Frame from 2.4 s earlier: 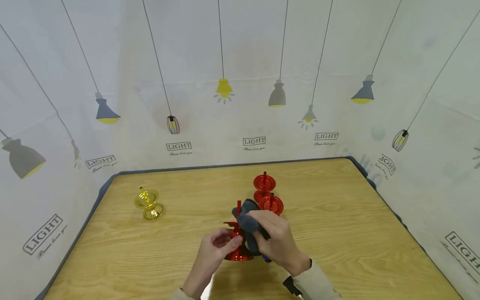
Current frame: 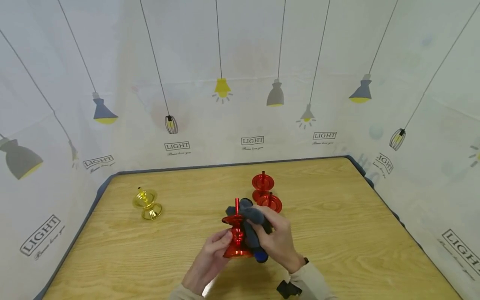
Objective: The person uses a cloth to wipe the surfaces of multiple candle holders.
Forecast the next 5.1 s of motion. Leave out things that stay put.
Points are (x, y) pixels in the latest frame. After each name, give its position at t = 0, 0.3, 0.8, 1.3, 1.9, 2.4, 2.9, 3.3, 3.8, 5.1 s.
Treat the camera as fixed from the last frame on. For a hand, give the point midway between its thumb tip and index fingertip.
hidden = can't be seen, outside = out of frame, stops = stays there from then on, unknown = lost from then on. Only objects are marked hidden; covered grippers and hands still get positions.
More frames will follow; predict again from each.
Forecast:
red candle holder: (237, 234) (235, 236) (233, 237) (237, 238) (223, 225) (227, 225) (231, 231) stops
dark grey and blue cloth: (251, 227) (243, 221) (250, 231) (246, 222) (255, 232) (247, 240) (251, 247) (250, 241) (251, 246) (252, 245)
left hand: (239, 227) (241, 228) (239, 229) (242, 231) (228, 219) (231, 221) stops
right hand: (248, 211) (243, 215) (247, 215) (246, 217) (257, 210) (242, 223) (246, 222) stops

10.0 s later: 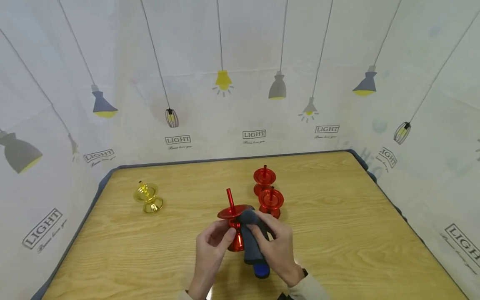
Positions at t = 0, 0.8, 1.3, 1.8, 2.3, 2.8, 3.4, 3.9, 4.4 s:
red candle holder: (235, 223) (234, 226) (232, 223) (237, 223) (233, 228) (229, 204) (235, 190) (234, 187) (234, 185)
dark grey and blue cloth: (253, 241) (253, 241) (249, 239) (254, 240) (252, 245) (271, 236) (285, 248) (284, 251) (281, 254)
left hand: (237, 221) (235, 220) (237, 220) (239, 220) (238, 226) (234, 203) (237, 187) (236, 185) (222, 185)
right hand: (249, 215) (248, 215) (247, 216) (250, 214) (246, 223) (272, 216) (286, 227) (284, 234) (278, 235)

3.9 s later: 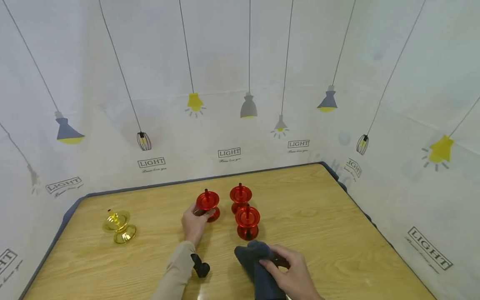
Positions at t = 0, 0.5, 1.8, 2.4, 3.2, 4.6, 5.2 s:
gold candle holder: (120, 227) (120, 227) (173, 222) (224, 248) (217, 273) (224, 249) (222, 254)
dark grey and blue cloth: (259, 268) (256, 272) (243, 262) (248, 260) (244, 264) (250, 255) (251, 256)
left hand: (213, 203) (198, 204) (178, 219) (226, 246) (223, 265) (230, 246) (229, 252)
right hand: (258, 250) (253, 252) (247, 237) (252, 232) (238, 241) (249, 227) (248, 231)

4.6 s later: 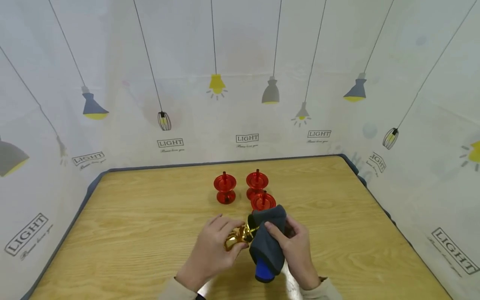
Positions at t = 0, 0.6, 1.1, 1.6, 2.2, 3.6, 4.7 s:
gold candle holder: (241, 234) (240, 239) (240, 243) (229, 247) (227, 241) (231, 234) (231, 237)
dark grey and blue cloth: (267, 242) (268, 243) (266, 242) (253, 240) stops
left hand: (247, 231) (247, 237) (248, 241) (237, 237) (238, 239) (236, 232) (238, 234)
right hand: (266, 214) (266, 219) (262, 221) (250, 224) (250, 226) (253, 220) (253, 217)

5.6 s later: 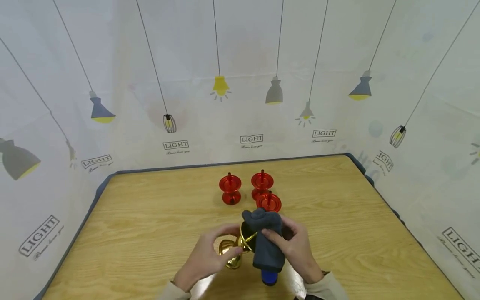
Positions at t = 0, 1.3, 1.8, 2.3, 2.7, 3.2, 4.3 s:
gold candle holder: (239, 246) (237, 236) (237, 250) (237, 233) (237, 251) (238, 236) (239, 234)
left hand: (246, 237) (243, 233) (245, 245) (242, 228) (244, 250) (245, 232) (245, 230)

